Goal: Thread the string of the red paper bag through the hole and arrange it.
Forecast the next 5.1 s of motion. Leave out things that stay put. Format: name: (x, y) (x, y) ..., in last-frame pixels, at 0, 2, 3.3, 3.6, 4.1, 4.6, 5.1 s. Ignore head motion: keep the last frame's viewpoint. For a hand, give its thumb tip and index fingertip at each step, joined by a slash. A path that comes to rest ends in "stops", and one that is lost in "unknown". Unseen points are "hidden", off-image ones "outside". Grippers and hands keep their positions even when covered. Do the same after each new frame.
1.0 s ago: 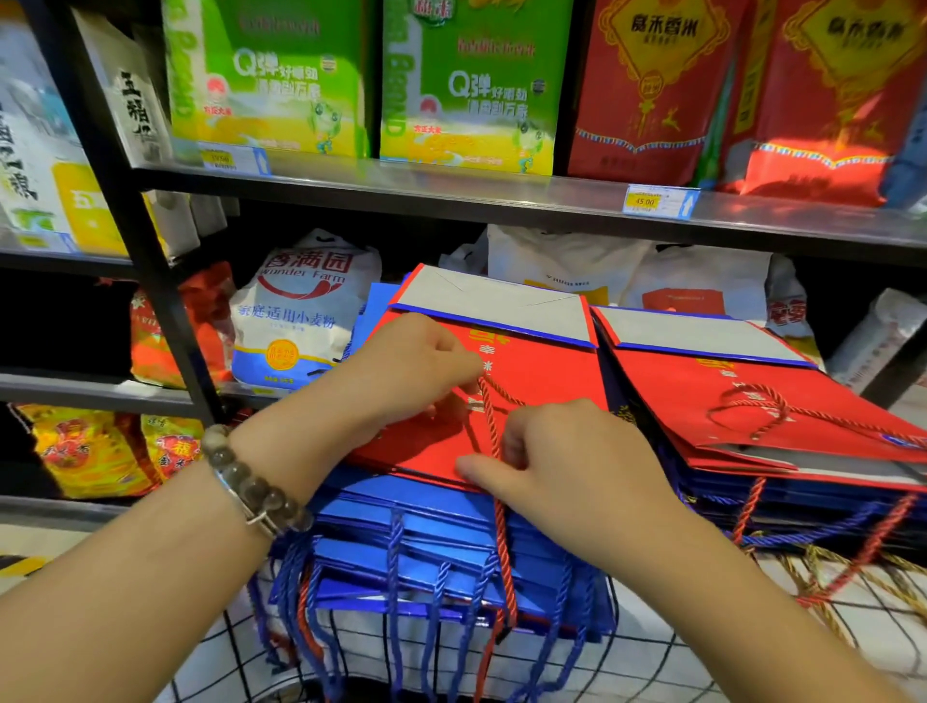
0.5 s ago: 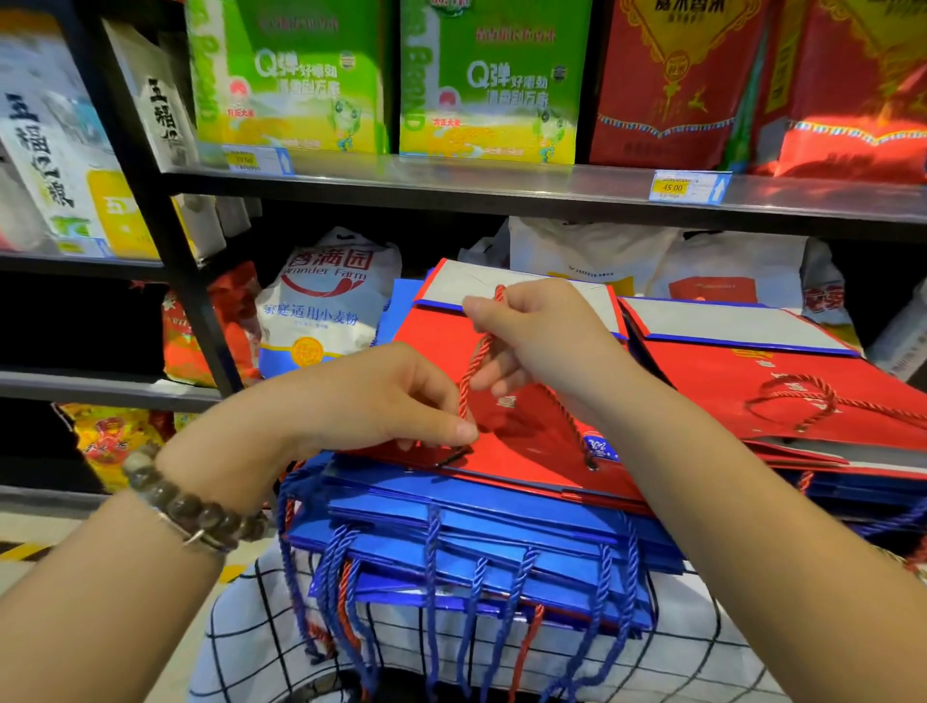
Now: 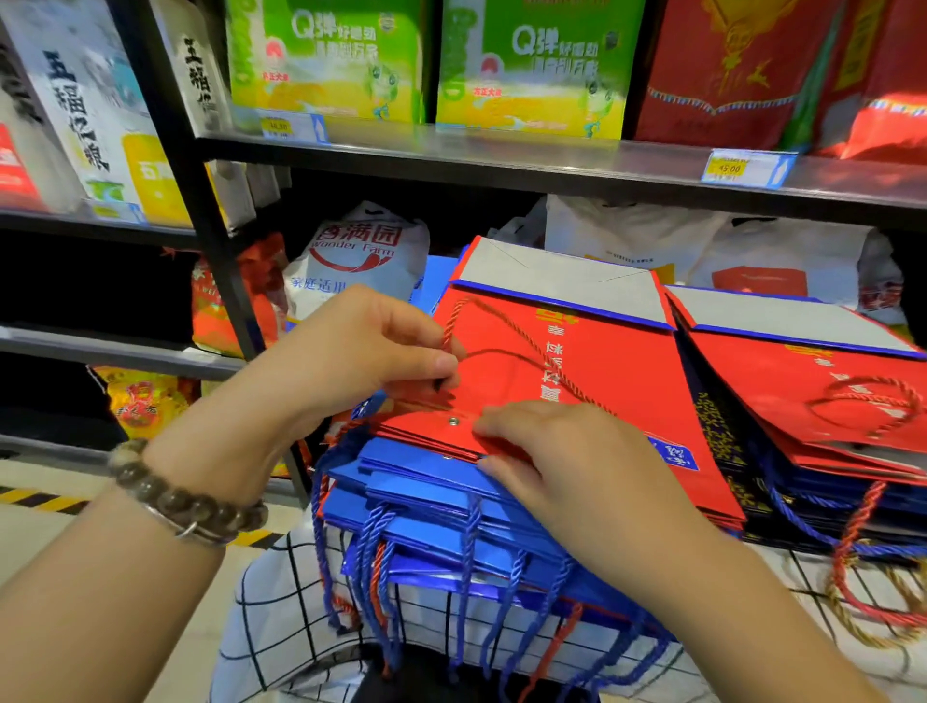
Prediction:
red paper gift bag with rope handles: (558, 370) (571, 380) (538, 301) (544, 218) (570, 226) (492, 344) (506, 351)
left hand: (449, 371)/(461, 366) (501, 400)/(504, 447) (445, 298)/(459, 247) (521, 310)/(537, 199) (615, 372)/(637, 234) (565, 446)/(580, 423) (469, 352)/(428, 378)
right hand: (471, 446)/(457, 415) (495, 423)/(480, 414) (586, 265)/(557, 269) (528, 277)/(531, 211) (679, 250)/(687, 210) (574, 422)/(569, 388) (669, 332)/(666, 341)

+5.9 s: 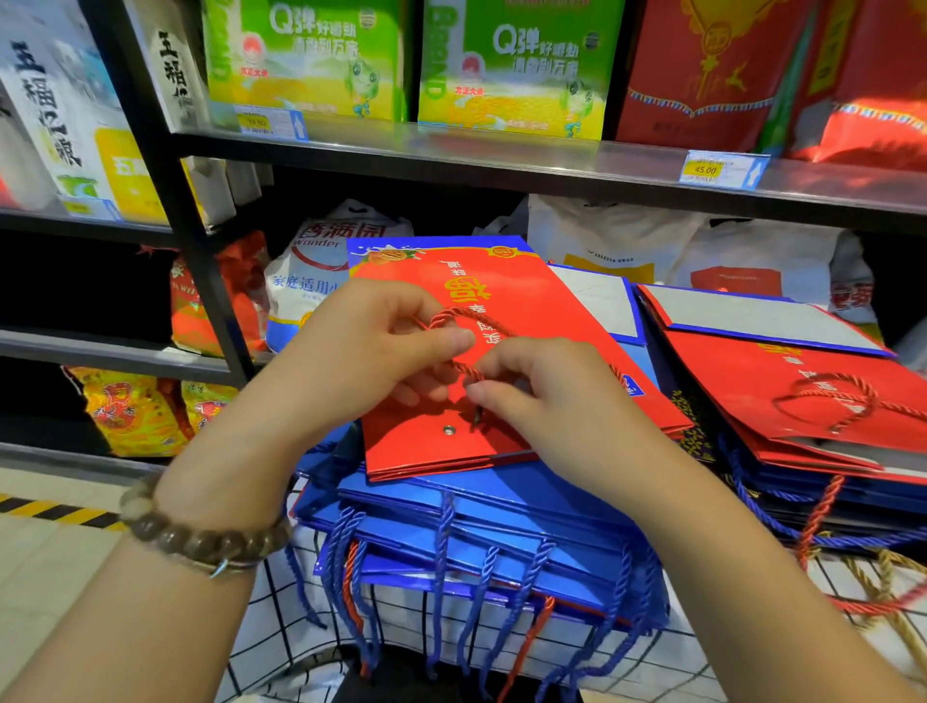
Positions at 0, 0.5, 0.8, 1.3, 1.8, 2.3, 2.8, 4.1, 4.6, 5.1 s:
red paper gift bag with rope handles: (485, 341) (478, 337) (480, 336) (473, 333) (506, 344) (514, 351) (520, 350) (857, 312) (856, 375) (771, 388)
left hand: (476, 335)/(456, 355) (465, 455)/(444, 425) (446, 422)/(440, 411) (419, 393)/(412, 405) (435, 421)/(424, 445) (464, 388)/(446, 376) (405, 361)/(412, 342) (742, 277)/(682, 288) (802, 317)/(750, 314) (804, 427)/(763, 380)
right hand: (462, 390)/(460, 397) (446, 397)/(437, 388) (432, 393)/(411, 368) (443, 391)/(396, 339) (458, 396)/(422, 349) (449, 451)/(470, 438) (445, 463)/(480, 444) outside (925, 309)/outside (799, 406)/(820, 385)

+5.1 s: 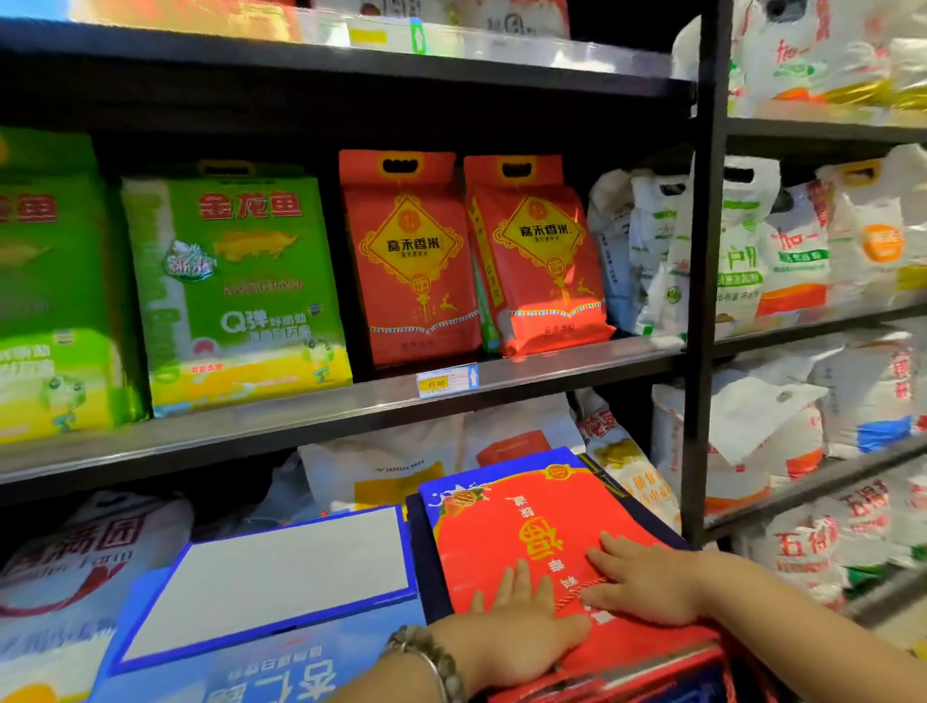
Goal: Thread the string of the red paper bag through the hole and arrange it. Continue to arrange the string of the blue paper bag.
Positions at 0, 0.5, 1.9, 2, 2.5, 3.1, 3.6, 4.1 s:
red paper gift bag with rope handles: (558, 565) (555, 567) (521, 562) stops
blue paper gift bag with rope handles: (275, 659) (275, 659) (275, 659) (275, 659) (275, 659) outside outside outside
left hand: (584, 614)/(545, 564) (515, 543)/(519, 537) outside outside outside outside outside outside
right hand: (571, 591)/(589, 545) (544, 533)/(559, 505) outside outside outside outside outside outside

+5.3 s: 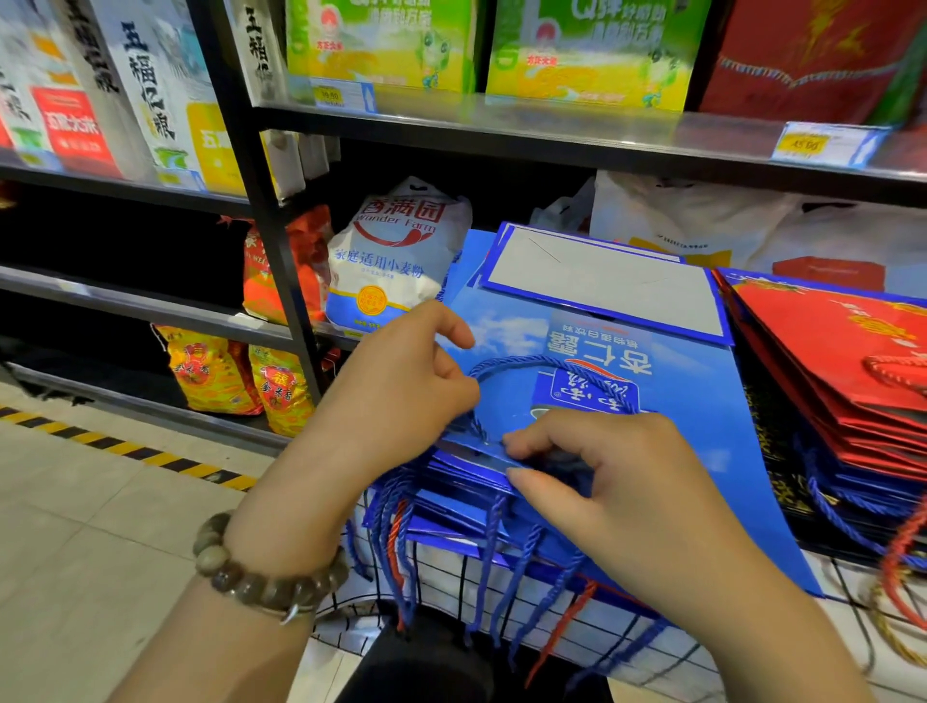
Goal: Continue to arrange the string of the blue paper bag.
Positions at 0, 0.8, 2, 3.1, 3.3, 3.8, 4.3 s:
blue paper gift bag with rope handles: (587, 377) (680, 136) (547, 316) (531, 330) (535, 329) (519, 337) (521, 339)
left hand: (472, 379)/(475, 350) (729, 437)/(707, 214) (527, 413)/(544, 382) (691, 340)/(677, 346) (677, 438)/(649, 394) (654, 452)/(609, 420) (656, 439)/(610, 426)

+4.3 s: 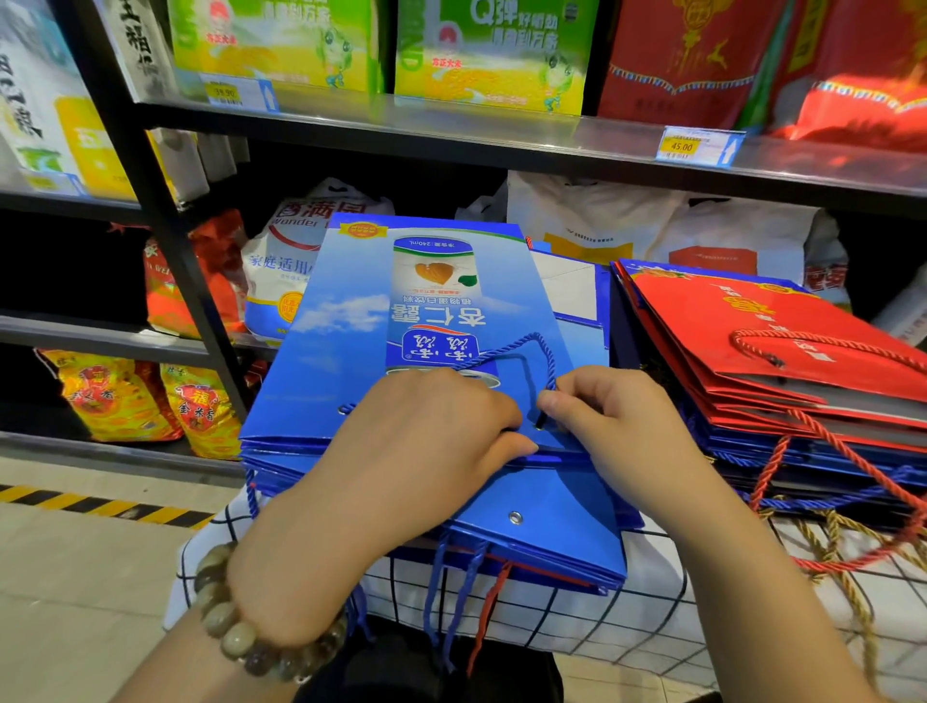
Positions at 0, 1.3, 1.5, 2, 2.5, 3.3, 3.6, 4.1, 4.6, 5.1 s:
blue paper gift bag with rope handles: (435, 336) (432, 330) (434, 329) (432, 332) (430, 325) (808, 314) (813, 330) (745, 346) (754, 338) (768, 315)
blue paper gift bag with rope handles: (543, 507) (543, 507) (543, 507) (543, 507) (543, 507) (543, 507) (543, 507) (543, 507) (543, 507) (491, 364)
left hand: (552, 421)/(516, 413) (536, 403)/(506, 443) (555, 362)/(534, 362) (496, 345)/(476, 330) (346, 289)/(327, 273) (719, 303)/(663, 299) (766, 275)/(712, 272) (758, 395)/(727, 355) (829, 358)/(751, 332) (540, 355)/(535, 331)
right hand: (536, 389)/(558, 430) (544, 415)/(510, 416) (550, 434)/(532, 433) (557, 412)/(552, 434) (513, 325)/(564, 351) (903, 334)/(926, 353) (891, 276)/(910, 295) (748, 378)/(741, 366) (765, 372)/(775, 336) (541, 385)/(535, 354)

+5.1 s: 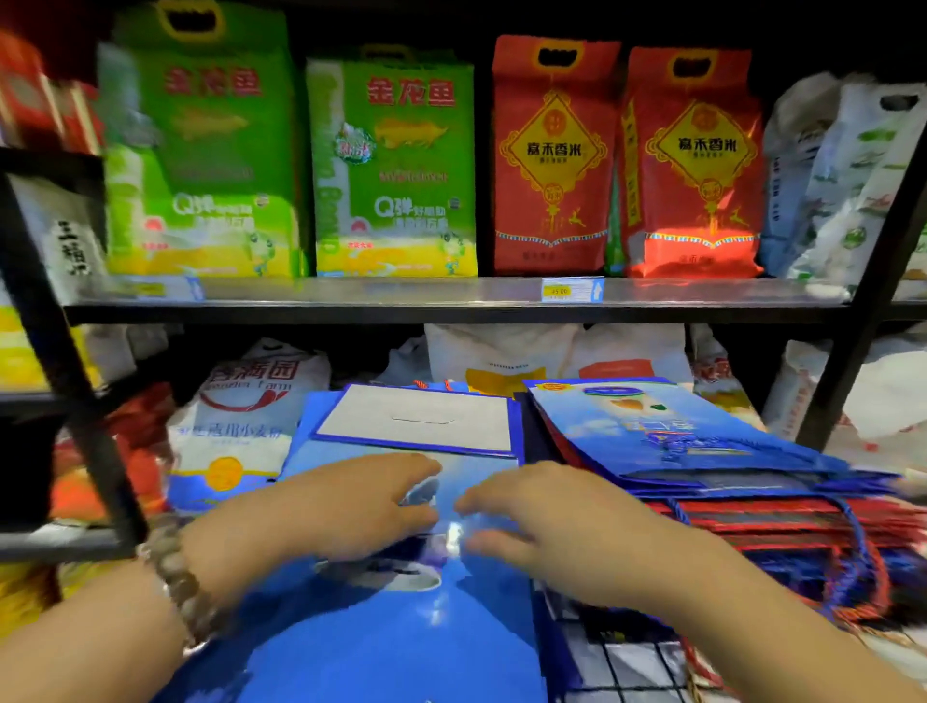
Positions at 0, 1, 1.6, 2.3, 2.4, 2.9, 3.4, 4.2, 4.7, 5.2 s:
blue paper gift bag with rope handles: (391, 536) (379, 489) (378, 493) (361, 499) (364, 499) (361, 497) (382, 494) stops
left hand: (450, 508)/(449, 479) (309, 575)/(343, 521) (292, 647)/(325, 652) (416, 587)/(388, 550) (422, 607)/(384, 603) (443, 464)/(435, 488) (443, 603)/(438, 558) (434, 557)/(419, 579) (436, 564)/(404, 624) (417, 519)/(424, 495)
right hand: (446, 546)/(444, 508) (379, 544)/(371, 533) (377, 573)/(369, 576) (394, 458)/(385, 499) (398, 446)/(386, 487) (438, 579)/(449, 609) (449, 569)/(447, 564) (459, 587)/(440, 555) (459, 587)/(443, 554) (455, 611)/(450, 594)

